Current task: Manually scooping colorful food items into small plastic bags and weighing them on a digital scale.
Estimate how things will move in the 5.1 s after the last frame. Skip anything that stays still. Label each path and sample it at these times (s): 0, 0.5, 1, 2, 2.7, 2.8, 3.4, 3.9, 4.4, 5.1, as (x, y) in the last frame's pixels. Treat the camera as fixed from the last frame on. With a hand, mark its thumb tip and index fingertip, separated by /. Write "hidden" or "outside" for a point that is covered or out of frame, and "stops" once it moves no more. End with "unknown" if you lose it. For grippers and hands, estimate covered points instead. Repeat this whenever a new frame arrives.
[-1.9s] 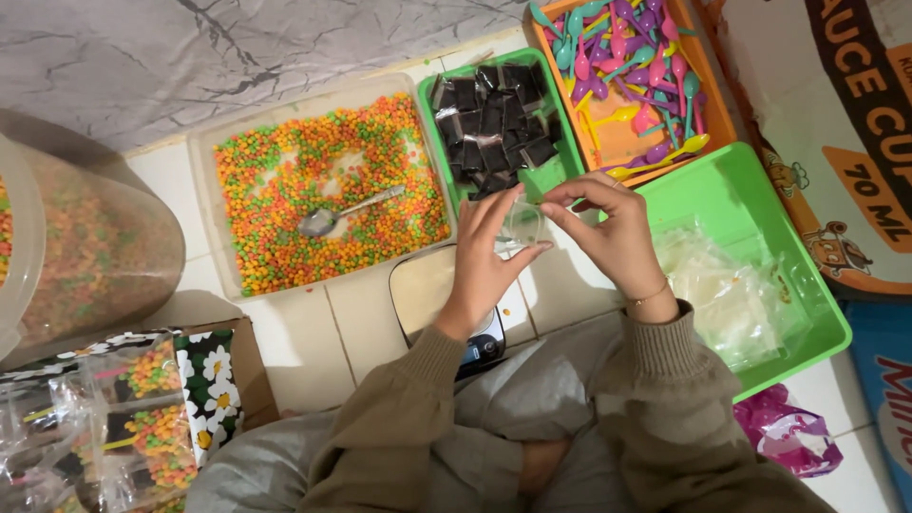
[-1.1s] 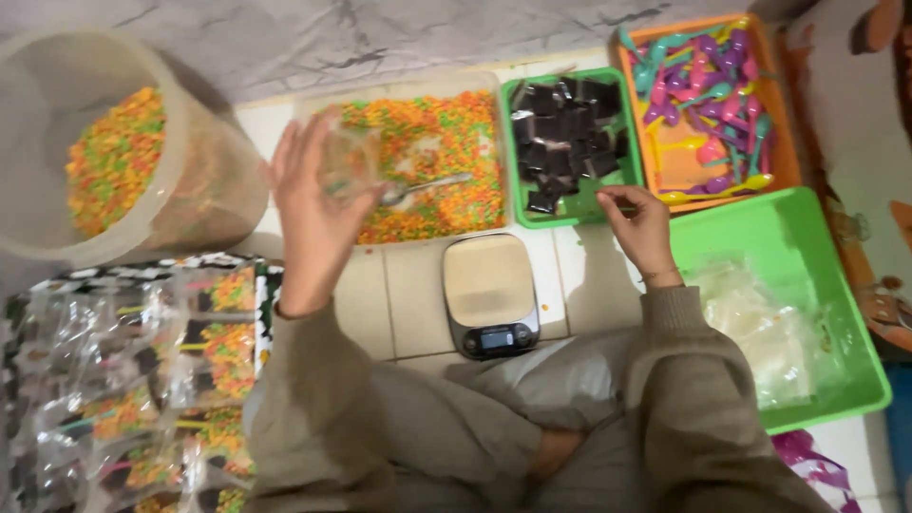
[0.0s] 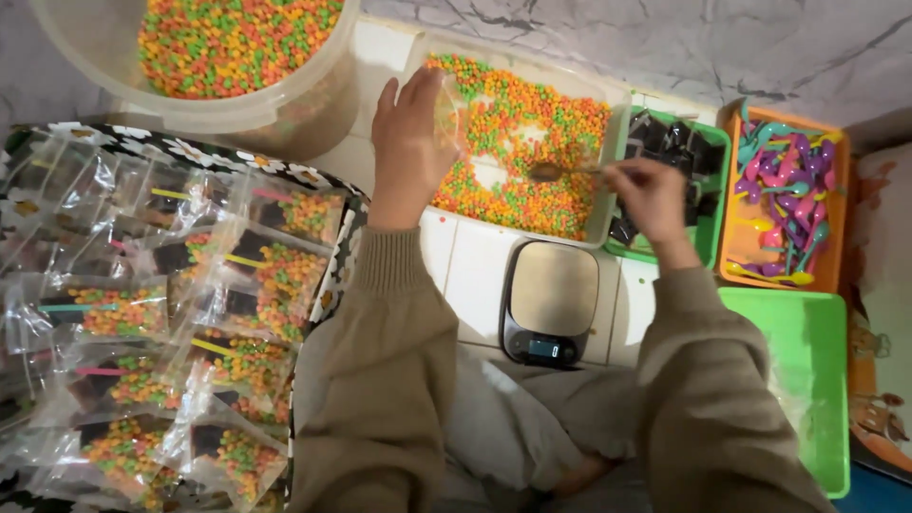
metal spoon: (577, 170) (559, 218) (521, 185) (541, 132) (526, 161) (542, 146) (538, 105) (507, 179) (510, 176) (519, 93)
left hand: (457, 145)/(443, 75) (454, 160)/(450, 86) (445, 162)/(443, 100) (464, 133)/(446, 88) (454, 146)/(430, 74) (457, 151)/(434, 78) (470, 157)/(446, 83) (466, 112)/(447, 87) (463, 133)/(428, 73) (469, 143)/(443, 80)
right hand: (608, 174)/(608, 171) (574, 202)/(568, 210) (570, 182)/(559, 182) (569, 134)/(559, 134) (569, 156)/(558, 157) (592, 143)/(582, 144) (575, 102)/(562, 103) (533, 176)/(525, 181) (550, 170)/(539, 173) (553, 87)/(543, 91)

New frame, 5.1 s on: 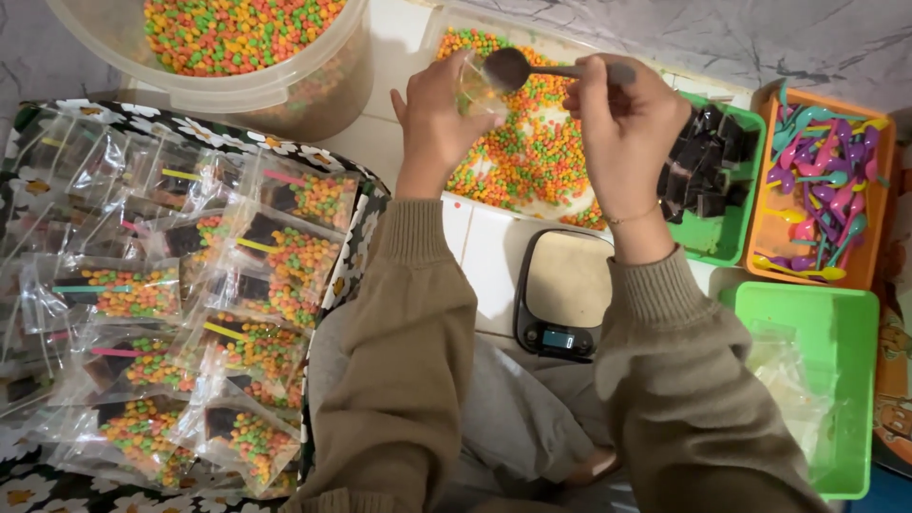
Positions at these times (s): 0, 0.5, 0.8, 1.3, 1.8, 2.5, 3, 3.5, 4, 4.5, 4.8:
small clear plastic bag: (479, 88) (467, 77) (463, 68) (465, 76) (473, 83) (536, 109) (601, 247) (562, 304) stops
metal spoon: (556, 70) (559, 158) (513, 182) (573, 130) (572, 74) (526, 191) stops
left hand: (498, 123)/(475, 57) (489, 79)/(473, 62) (495, 83)/(460, 42) (492, 99)/(459, 44) (499, 108)/(466, 50) (556, 133)/(539, 85) (597, 258)/(584, 138) (507, 263)/(439, 189) (506, 264)/(441, 187) (507, 266)/(448, 187) (510, 277)/(465, 195)
right hand: (594, 63)/(582, 67) (590, 153)/(579, 156) (544, 176)/(533, 181) (627, 135)/(609, 136) (612, 81)/(598, 75) (595, 187)/(615, 156) (629, 260)/(637, 257) (598, 313)/(606, 308) (650, 311)/(651, 306) (654, 316)/(648, 310) (609, 310)/(609, 308)

